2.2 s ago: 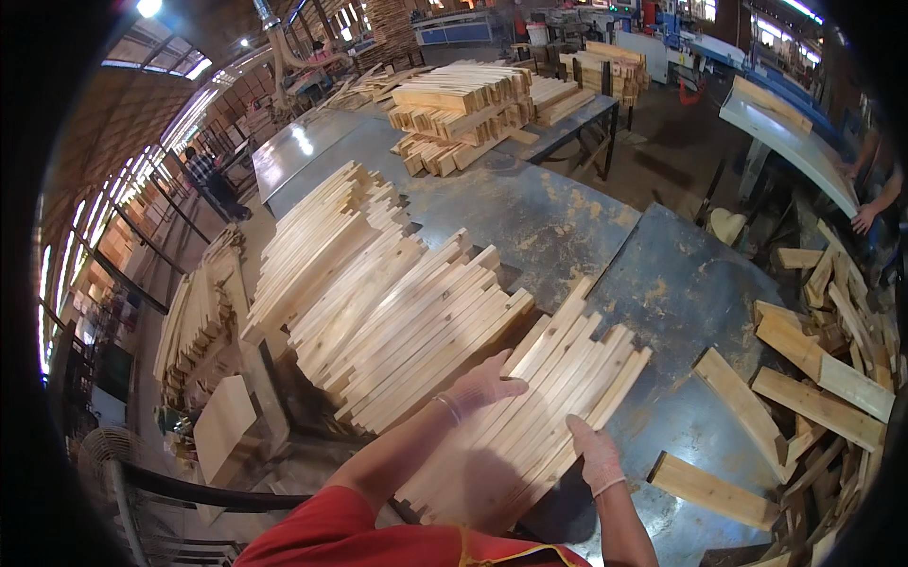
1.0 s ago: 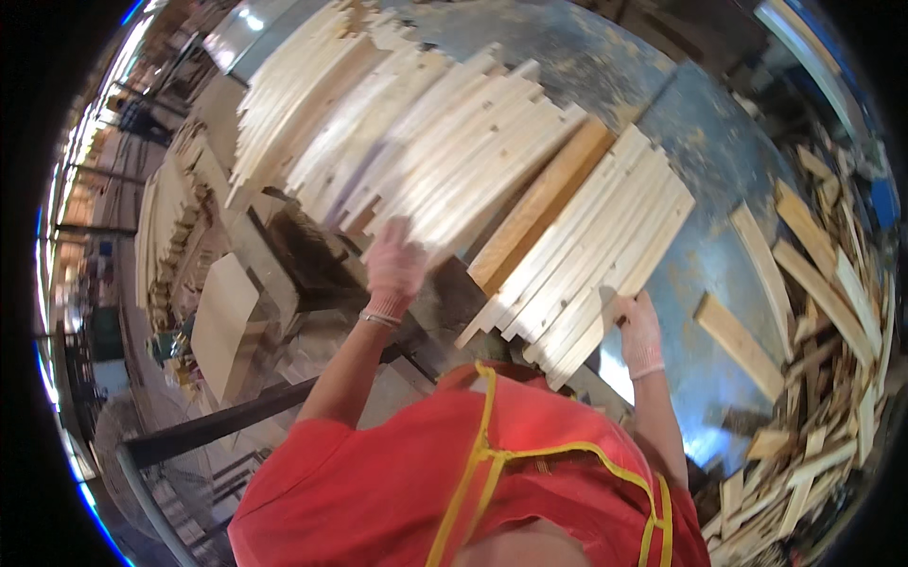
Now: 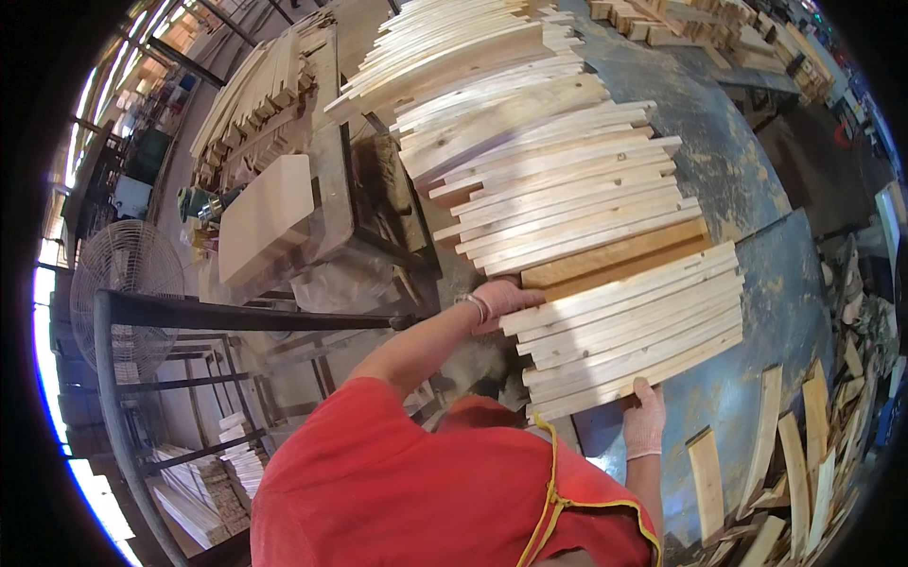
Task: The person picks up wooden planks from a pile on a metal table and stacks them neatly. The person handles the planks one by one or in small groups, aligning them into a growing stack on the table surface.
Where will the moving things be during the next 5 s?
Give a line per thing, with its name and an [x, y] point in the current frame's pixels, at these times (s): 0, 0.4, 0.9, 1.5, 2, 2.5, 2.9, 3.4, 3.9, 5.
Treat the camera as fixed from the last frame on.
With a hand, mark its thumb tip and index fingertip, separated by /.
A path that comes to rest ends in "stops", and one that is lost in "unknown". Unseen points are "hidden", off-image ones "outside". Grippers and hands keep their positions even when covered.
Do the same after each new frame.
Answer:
bundle of pale wooden planks: [631, 329] [619, 326] [626, 298] [680, 313] [729, 294] [750, 255] [766, 236] [772, 232] [779, 207] [788, 163]
left hand: [544, 299]/[532, 301] [511, 317]/[499, 301] [460, 217]/[469, 225] [559, 290]/[544, 275] [620, 296]/[604, 281] [654, 269]/[642, 253] [685, 246]/[669, 232] [703, 222]/[685, 203] [719, 184]/[710, 183] [753, 301]/[760, 295]
right hand: [641, 380]/[646, 367] [642, 381]/[648, 371] [617, 349]/[635, 343] [663, 396]/[684, 387] [695, 395]/[711, 379] [708, 383]/[718, 379] [730, 364]/[739, 358] [747, 341]/[757, 343] [767, 297]/[770, 296] [692, 555]/[690, 552]

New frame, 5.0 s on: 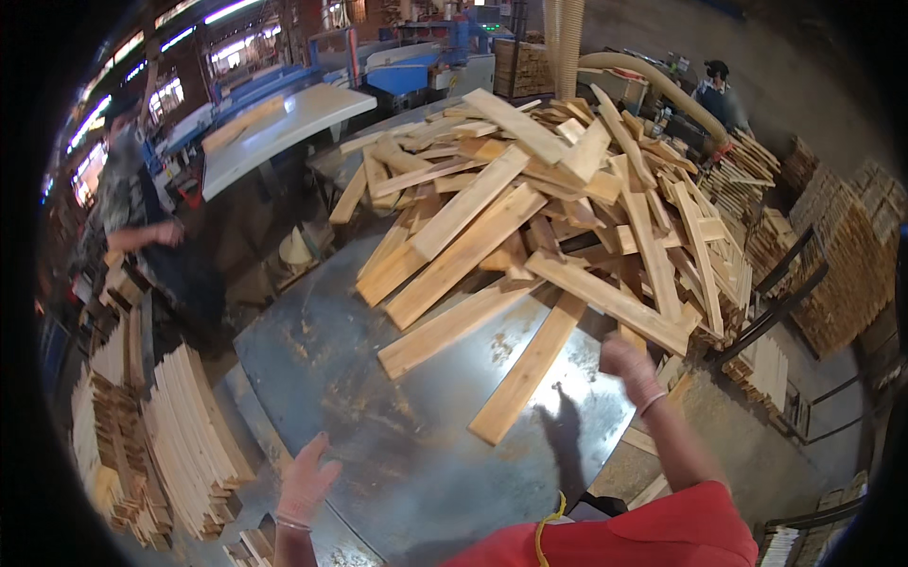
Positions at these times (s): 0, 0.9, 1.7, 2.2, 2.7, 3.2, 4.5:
bunch of loose planks: hidden [556, 174] [566, 187] [507, 279] [467, 440] [487, 420] hidden
left hand: [332, 465]/[324, 442] [483, 167]/[457, 173] [554, 189]/[549, 191] [521, 384]/[505, 353] [473, 536]/[458, 519] [647, 421]/[625, 399] outside/[438, 558]
right hand: [607, 345]/[605, 342] [613, 188]/[587, 189] [587, 199]/[567, 200] [524, 405]/[521, 389] [579, 476]/[561, 474] [717, 277]/[722, 278] [505, 434]/[491, 422]

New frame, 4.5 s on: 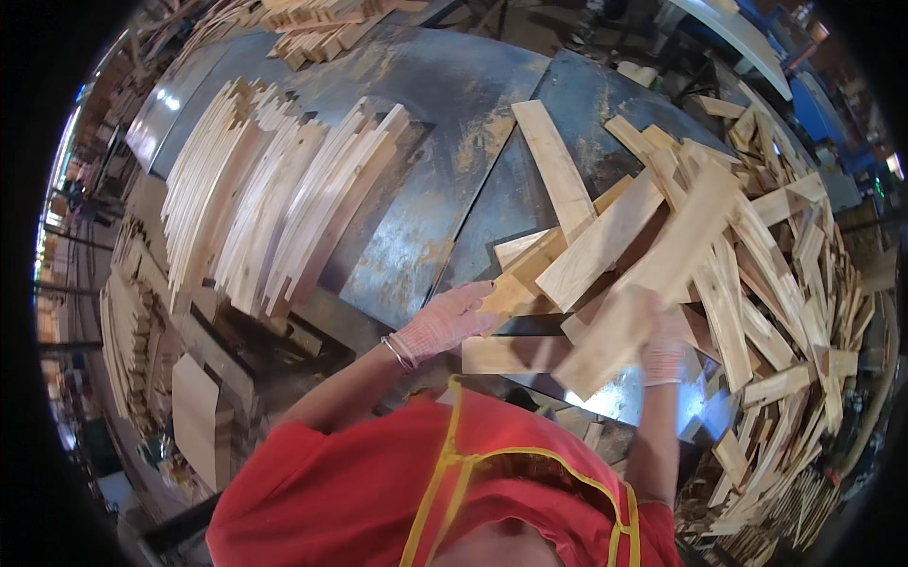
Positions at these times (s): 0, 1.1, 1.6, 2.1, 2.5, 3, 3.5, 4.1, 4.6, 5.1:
pale wooden plank: [653, 276] [405, 233] [375, 194] [348, 226] [348, 226] hidden hidden hidden hidden hidden
pale wooden plank: [553, 167] [553, 167] [527, 173] [442, 227] [389, 207] [349, 221] hidden hidden hidden hidden
pale wooden plank: hidden [644, 279] [644, 279] [630, 279] [471, 266] [364, 229] [354, 239] [354, 239] hidden hidden
orange-toned wooden plank: [553, 252] [553, 252] [553, 252] [553, 252] [553, 252] [553, 252] [569, 239] [413, 234] [373, 221] hidden
light wooden plank: hidden hidden hidden hidden [480, 120] [480, 120] [618, 178] [431, 222] [378, 220] [368, 246]
left hand: [498, 318]/[497, 287] [334, 261]/[323, 230] [365, 268]/[362, 226] [423, 280]/[425, 260] [360, 279]/[360, 261] [374, 300]/[372, 262] [513, 321]/[516, 273] [390, 330]/[381, 290] [357, 318]/[348, 280] [492, 304]/[491, 280]
right hand: [644, 307]/[645, 292] [388, 242]/[411, 215] [493, 243]/[532, 206] [646, 263]/[663, 267] [472, 259]/[496, 250] [497, 207]/[517, 200] [646, 229]/[646, 192] [415, 273]/[433, 266] [574, 216]/[607, 211] [536, 296]/[574, 258]

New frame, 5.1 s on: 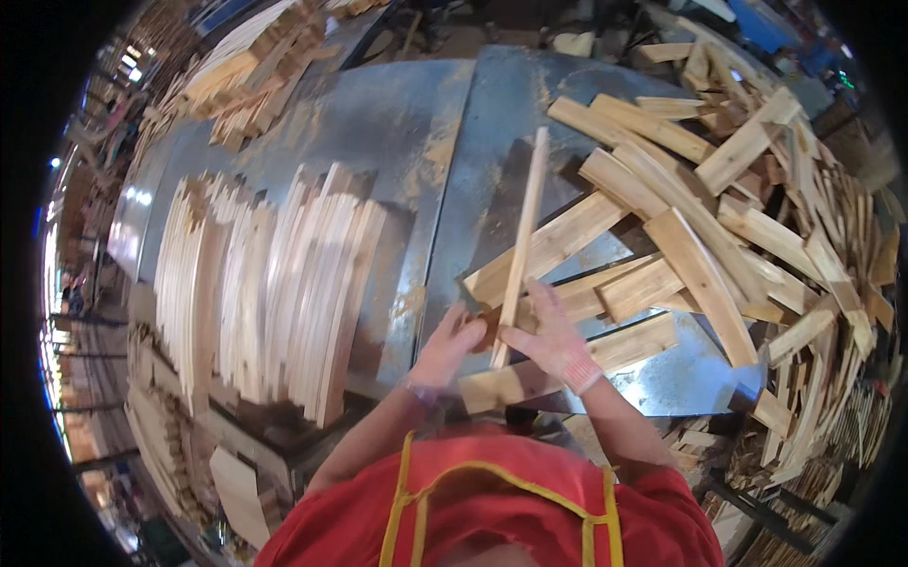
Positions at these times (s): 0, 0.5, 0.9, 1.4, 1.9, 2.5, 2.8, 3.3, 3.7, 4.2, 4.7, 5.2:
pinkish wooden plank: [522, 248] [463, 278] [336, 273] [331, 285] [487, 284] [593, 274] [637, 286] [665, 299] [645, 355] [743, 371] [730, 558] [770, 494]
yellowish wooden plank: [705, 281] [684, 274] [417, 315] [384, 303] [393, 288] [444, 251] [619, 275] [619, 275] [619, 275] [619, 275] hidden hidden
golden wooden plank: hidden hidden hidden hidden hidden hidden hidden hidden hidden [796, 458] [795, 455] [762, 409]
left hand: [482, 341]/[477, 314] [470, 313]/[471, 297] [344, 344]/[346, 312] [333, 352]/[340, 326] [399, 379]/[375, 343] [448, 270]/[438, 247] [603, 94]/[578, 72] [517, 218]/[485, 196] [721, 262]/[773, 230] [657, 366]/[678, 341] [742, 440]/[771, 415] [733, 407]/[761, 379]
right hand: [523, 322]/[555, 270] [684, 311]/[697, 265] [444, 290]/[437, 278] [433, 308]/[433, 294] [529, 306]/[475, 297] [592, 347]/[609, 314] [634, 349]/[633, 322] [674, 376]/[638, 351] [644, 421]/[642, 380] [688, 479]/[722, 466] [723, 552]/[727, 548] [754, 496]/[758, 498]

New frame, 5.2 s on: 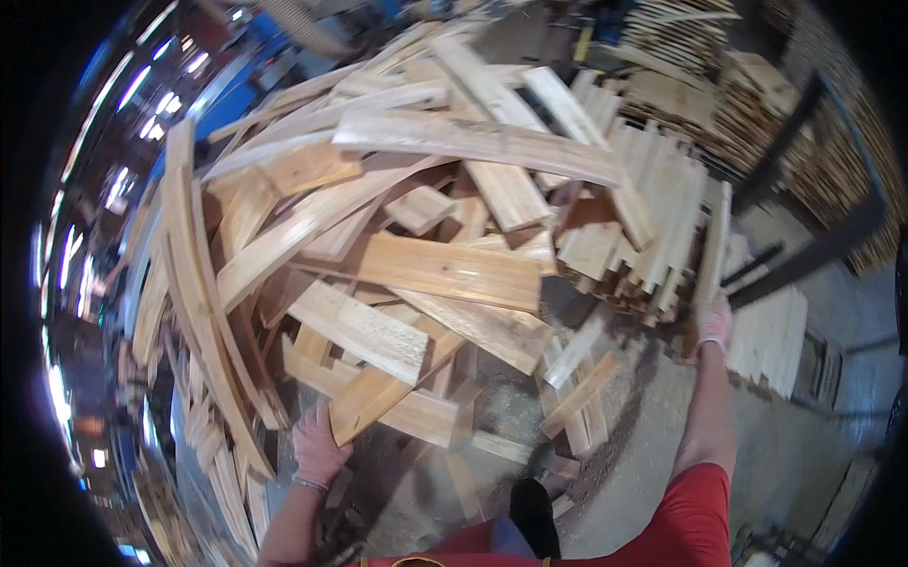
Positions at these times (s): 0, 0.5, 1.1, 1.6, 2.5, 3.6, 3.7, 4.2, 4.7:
golden wooden plank: [397, 380] [352, 420] [243, 547] outside outside outside outside hidden hidden
knotty pale plank: hidden hidden [233, 493] [233, 493] [233, 493] [232, 506] [229, 520] outside hidden
light wooden plank: hidden hidden hidden hidden [174, 452] [180, 451] [202, 482] [247, 562] outside
left hand: [350, 446]/[323, 401] [355, 449]/[332, 408] outside/[288, 563] outside [264, 559]/[251, 547] [241, 529]/[250, 520] [238, 539]/[245, 530] outside [262, 548]/[251, 534]
right hand: [697, 298]/[709, 283] [618, 326]/[637, 303] [372, 528]/[369, 502] [240, 451]/[208, 425] [209, 485]/[208, 471] [199, 467]/[206, 455] [219, 499]/[225, 488] outside [261, 410]/[253, 387]

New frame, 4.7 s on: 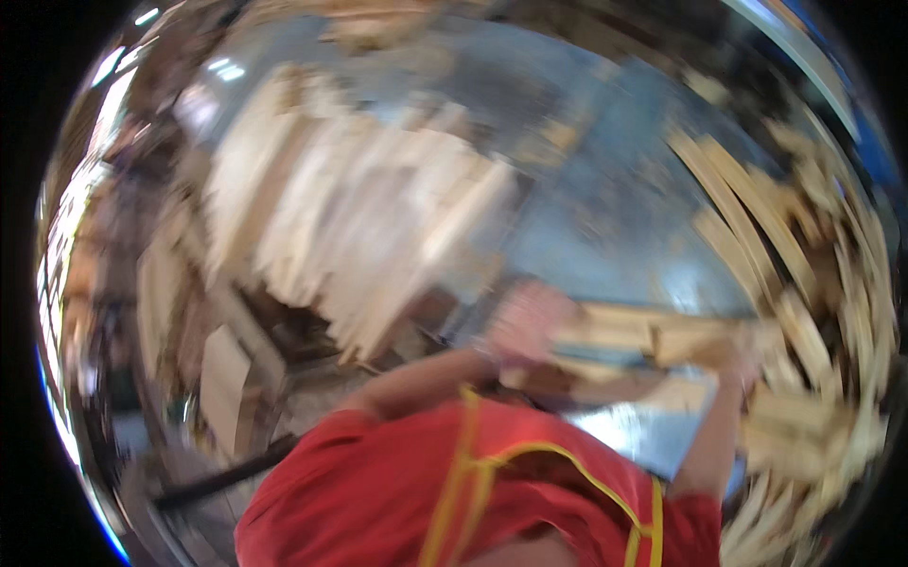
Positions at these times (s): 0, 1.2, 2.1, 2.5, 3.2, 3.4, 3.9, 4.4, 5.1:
wide grainy plank: [316, 199] [316, 199] [327, 190] [334, 203] [368, 177] [356, 202] [356, 202] [356, 202] hidden
tan wooden plank: hidden [465, 277] [360, 112] [385, 202] hidden hidden hidden hidden hidden
long pale plank: [624, 386] [624, 386] [624, 386] [624, 386] [624, 386] [624, 386] [629, 371] [467, 342] hidden
golden wooden plank: hidden hidden hidden hidden [764, 456] [765, 463] [733, 443] [500, 332] hidden
left hand: [564, 353]/[575, 314] [346, 346]/[347, 346] [303, 254]/[287, 241] [320, 258]/[317, 256] [330, 247]/[316, 209] [487, 331]/[499, 288] [520, 403]/[546, 369] [466, 368]/[485, 351] [435, 314]/[444, 284]
right hand: [730, 351]/[748, 337] [453, 273]/[467, 262] [416, 154]/[411, 136] [374, 219]/[398, 195] [622, 360]/[632, 363] [743, 450]/[741, 467] [678, 425]/[682, 416] [524, 311]/[514, 303] [704, 411]/[706, 402]

